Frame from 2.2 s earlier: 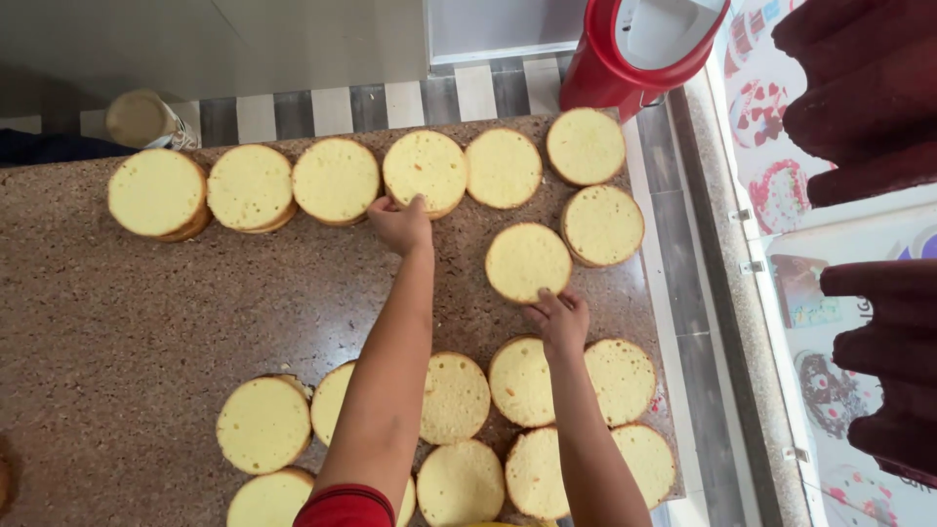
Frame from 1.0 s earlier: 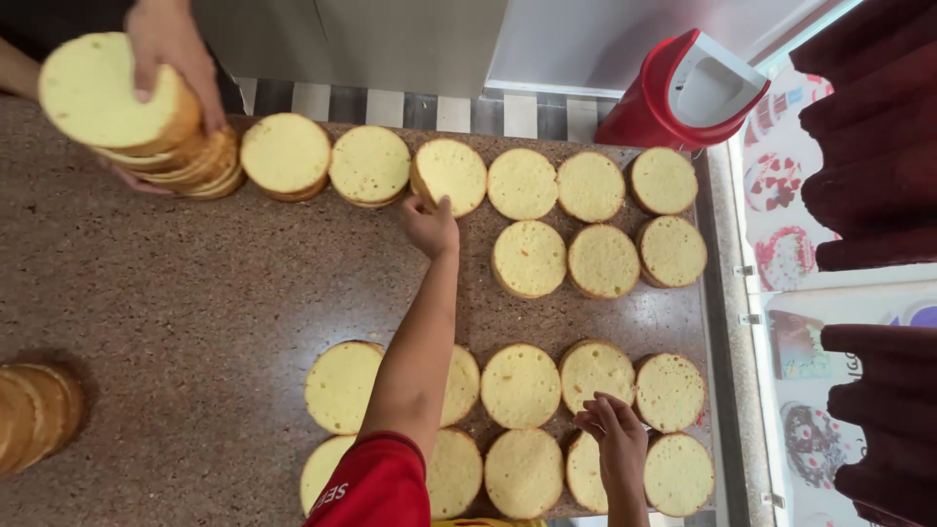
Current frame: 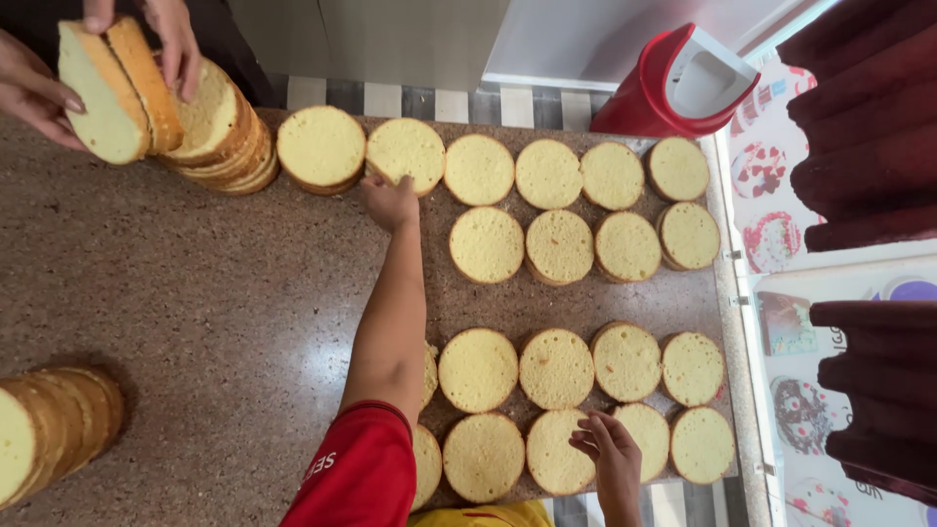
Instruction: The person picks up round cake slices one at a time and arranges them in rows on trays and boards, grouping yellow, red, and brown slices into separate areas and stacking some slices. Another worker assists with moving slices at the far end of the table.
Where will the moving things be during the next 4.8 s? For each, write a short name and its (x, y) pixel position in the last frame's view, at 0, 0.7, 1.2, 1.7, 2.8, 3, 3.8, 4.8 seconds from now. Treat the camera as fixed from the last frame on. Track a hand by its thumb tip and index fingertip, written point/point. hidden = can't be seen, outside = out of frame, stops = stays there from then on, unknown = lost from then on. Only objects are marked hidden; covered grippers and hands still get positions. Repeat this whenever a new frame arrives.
yellow cake slice: (406, 155) (409, 230) (509, 247) stops
yellow cake slice stack: (47, 429) (47, 429) (47, 429) (85, 422) (177, 421) (245, 446) (307, 474) (347, 476)
yellow cake slice: hidden hidden hidden hidden (387, 482) (384, 501) stops
yellow cake slice: hidden hidden hidden hidden hidden (193, 404) (193, 404) (208, 425)
left hand: (411, 178)/(384, 183) (409, 251)/(382, 252) outside (78, 435)/(42, 426) (166, 429)/(124, 421) (209, 463)/(222, 435) (296, 481)/(263, 450) (199, 397)/(184, 383)
right hand: (599, 418)/(590, 412) (592, 422)/(583, 414) (599, 406)/(589, 401) (210, 442)/(224, 414) (416, 442)/(434, 403) (385, 442)/(398, 409) (267, 418)/(279, 395) (263, 398)/(292, 365)

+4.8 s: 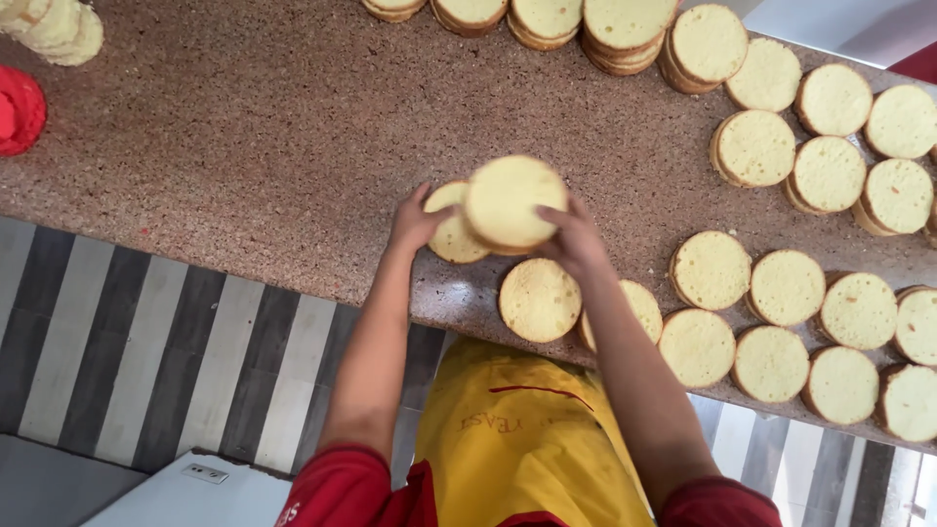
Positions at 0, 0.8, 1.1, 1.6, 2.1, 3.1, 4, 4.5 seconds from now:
yellow cake slice: (627, 315) (627, 315) (627, 315) (622, 322) (704, 253) (694, 229) (646, 192) (646, 192)
yellow cake slice: (454, 222) (452, 305) (473, 282) (473, 282) (473, 282) (517, 266) (568, 275) (568, 275)
yellow cake slice: (515, 202) (396, 244) (390, 268) (378, 254) (378, 254) (378, 254) (484, 294) (440, 189)
yellow cake slice: hidden hidden hidden (537, 304) (569, 253) (578, 221) stops
left hand: (444, 198)/(425, 185) (433, 317)/(410, 313) (355, 289)/(322, 278) (508, 277)/(504, 237) (569, 259)/(576, 234) (510, 276)/(520, 236) (497, 284)/(509, 246) (448, 185)/(438, 167)
right hand: (533, 209)/(548, 193) (421, 240)/(422, 214) (419, 278)/(429, 242) (623, 327)/(636, 295) (666, 257)/(671, 233) (666, 234)/(680, 217) (549, 345)/(549, 295) (540, 316)/(550, 278)

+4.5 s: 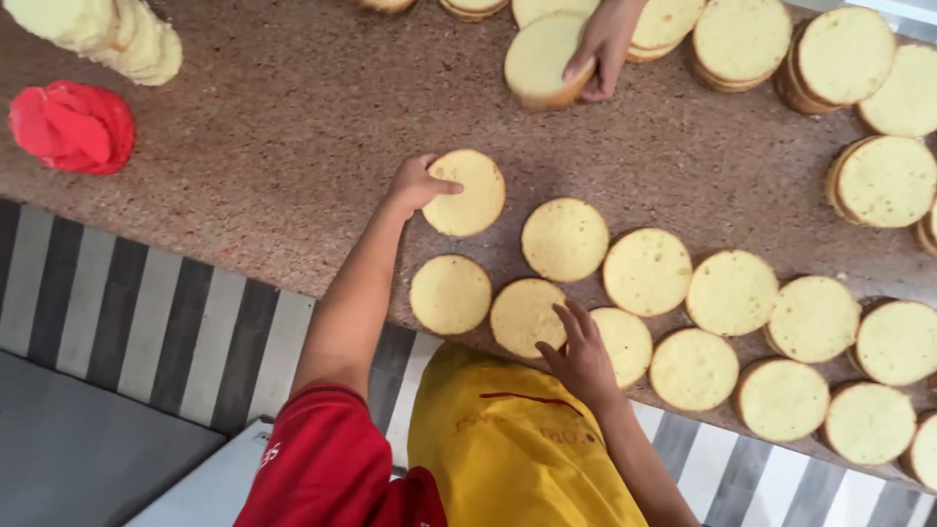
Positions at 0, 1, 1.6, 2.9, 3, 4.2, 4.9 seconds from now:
yellow cake slice: (463, 192) (608, 227) stops
red cake slice with pale streak: (70, 127) (5, 156) outside (309, 247) (358, 259) (528, 172) (486, 201)
red cake slice: hidden hidden hidden hidden hidden (489, 260) (432, 284)
left hand: (466, 196)/(460, 173) (29, 162)/(25, 166) (62, 158)/(55, 146) (329, 249)/(327, 209) (371, 260)/(374, 215) (495, 171)/(487, 153) (192, 166)/(202, 151)
right hand: (541, 348)/(558, 308) (183, 220)/(194, 209) (56, 147)/(83, 124) (349, 275)/(387, 259) (388, 283)/(426, 270) (504, 304)/(503, 301) (479, 233)/(481, 235)

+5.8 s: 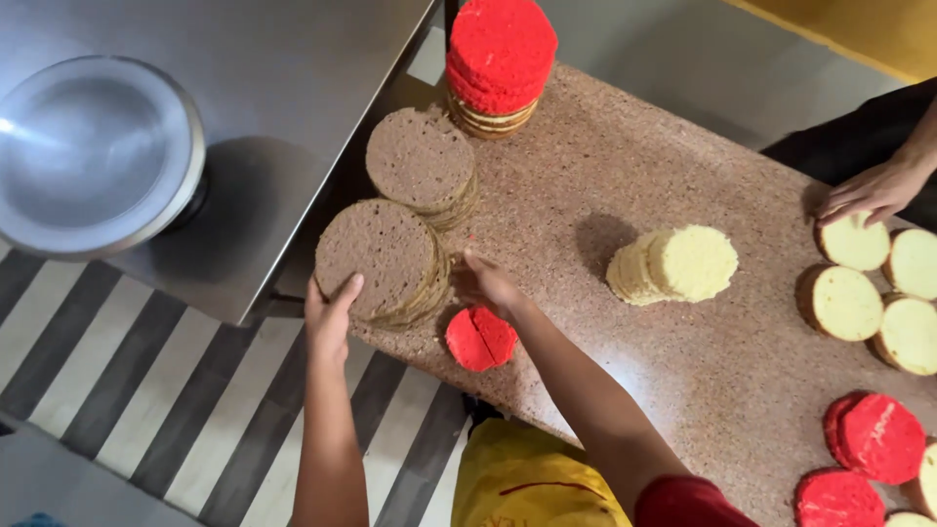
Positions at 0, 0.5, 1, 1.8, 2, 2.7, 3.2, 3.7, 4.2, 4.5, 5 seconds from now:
broken red cake slice: (480, 337) (480, 337) (480, 337) (480, 337) (480, 337) (480, 337) (480, 337) (504, 357) (493, 323) (465, 289) (465, 289)
brown cake slice stack: (381, 263) (366, 285) (468, 385) (799, 438) (802, 449) (900, 511) outside outside outside outside (816, 526)
brown cake slice stack: hidden hidden hidden hidden hidden (819, 457) (746, 468) (689, 480) stops
brown cake slice stack: hidden hidden hidden hidden hidden hidden hidden (666, 432) (572, 445) (553, 405) (545, 418)
left hand: (359, 279)/(335, 259) (347, 304)/(330, 270) (495, 451)/(485, 397) (858, 452)/(811, 395) (855, 454)/(809, 406) (762, 419)/(771, 414) (721, 455)/(681, 416) (580, 401)/(559, 361) (568, 394)/(550, 341) (595, 429)/(561, 388) (542, 379)/(502, 361)
right hand: (467, 250)/(449, 260) (457, 236)/(422, 256) (657, 395)/(607, 367) (841, 484)/(805, 452) (824, 484)/(773, 468) outside/(896, 526) outside (785, 477)/(767, 452) (661, 484)/(660, 432) outside outside

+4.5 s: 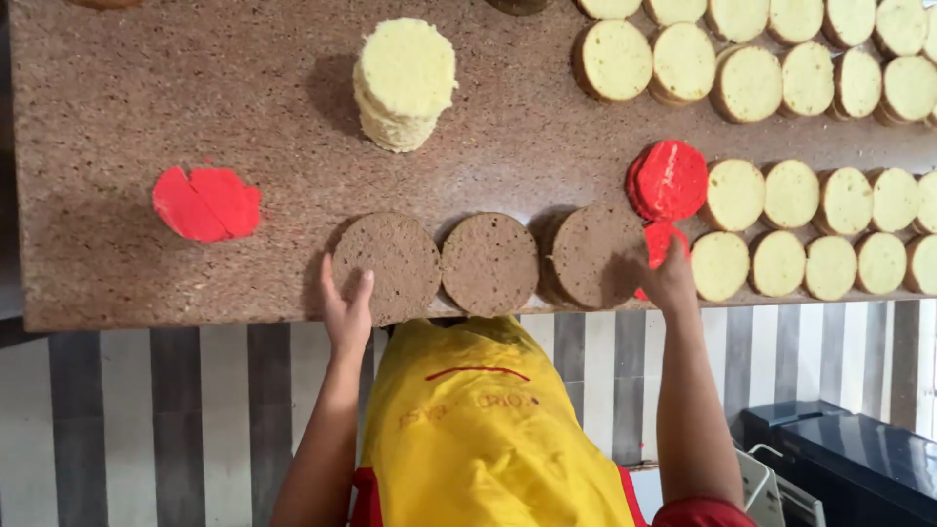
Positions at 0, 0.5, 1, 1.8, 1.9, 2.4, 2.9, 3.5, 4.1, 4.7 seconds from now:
broken red cake slice: (206, 203) (206, 203) (240, 235) (200, 189) (200, 189) (200, 189) (200, 189) (200, 189) (268, 167) (221, 193)
brown cake slice stack: (596, 255) (618, 244) (592, 255) (553, 270) (569, 262) (633, 221) stops
brown cake slice stack: (489, 263) (489, 263) (489, 263) (489, 263) (489, 263) (541, 237) (535, 242) stops
brown cake slice stack: hidden hidden (502, 247) (244, 314) (325, 272) stops
brown cake slice: hidden hidden hidden hidden hidden (649, 172) (656, 125) (624, 120) stops
brown cake slice: hidden hidden hidden hidden hidden hidden (600, 123) (525, 134) stops
pale crustless cake slice stack: (403, 82) (403, 82) (403, 82) (403, 82) (403, 82) (403, 82) (403, 82) (403, 82) (211, 68) (63, 60)
left hand: (368, 273)/(328, 253) (301, 255)/(261, 259) (207, 257)/(214, 258) (242, 291)/(188, 271) (338, 242)/(303, 219) (566, 217)/(560, 197) (562, 129)/(537, 116) (501, 166)/(480, 148) (262, 176)/(253, 150) (290, 206)/(262, 181)
right hand: (633, 244)/(674, 218) (639, 249)/(652, 245) (525, 240)/(527, 215) (535, 249)/(547, 210) (579, 250)/(593, 208) (654, 163)/(642, 147) (660, 118)/(660, 104) (517, 49)/(504, 53) (327, 57)/(318, 77) (205, 64)/(215, 91)

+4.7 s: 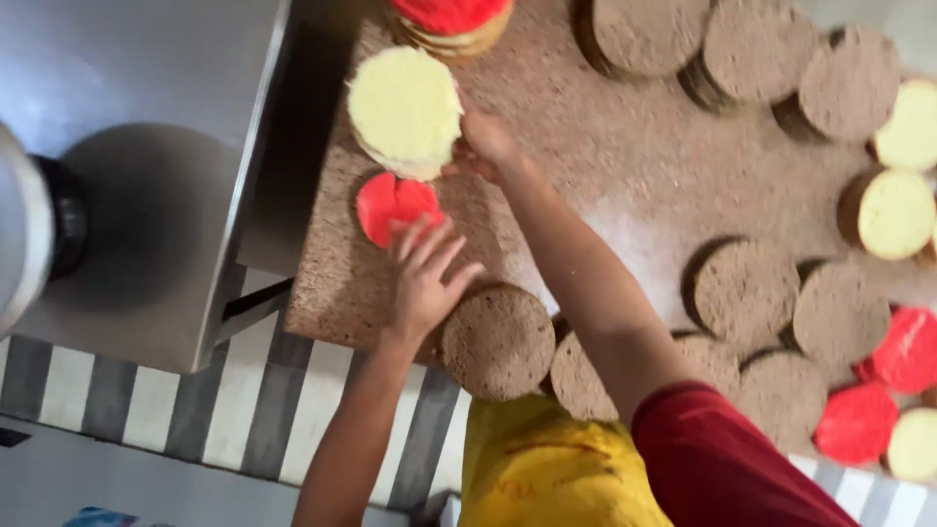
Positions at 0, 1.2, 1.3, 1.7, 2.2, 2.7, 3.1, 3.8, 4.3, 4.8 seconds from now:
broken red cake slice: (397, 208) (403, 259) stops
brown cake slice stack: (586, 376) (586, 376) (586, 376) (587, 363) (608, 460) stops
brown cake slice stack: (498, 341) (498, 341) (459, 347) (492, 335) (516, 402) stops
brown cake slice: hidden (632, 268) (628, 276) (676, 316) stops
pale crustless cake slice stack: (404, 111) (438, 166) (438, 166) (438, 166) (438, 166) (438, 166) (438, 150) (185, 90) (338, 117) (338, 117)
metal cake turntable: (18, 227) (18, 227) (18, 227) (18, 227) (18, 227) (18, 227) (18, 227) (18, 227) (18, 227) (68, 238)
left hand: (477, 271)/(465, 238) (422, 342)/(377, 330) (425, 349)/(377, 343) (438, 332)/(409, 325) (436, 317)/(424, 303) (394, 193)/(371, 165) (444, 154)/(411, 100) (114, 71)/(126, 22) (205, 131)/(181, 57) outside
right hand: (460, 95)/(443, 113) (633, 236)/(635, 206) (628, 250)/(628, 215) (567, 431)/(540, 404) (592, 318)/(599, 295) (542, 165)/(528, 163) (538, 128)/(506, 141) (306, 80)/(297, 87) (429, 168)/(430, 158) (500, 343)/(526, 332)

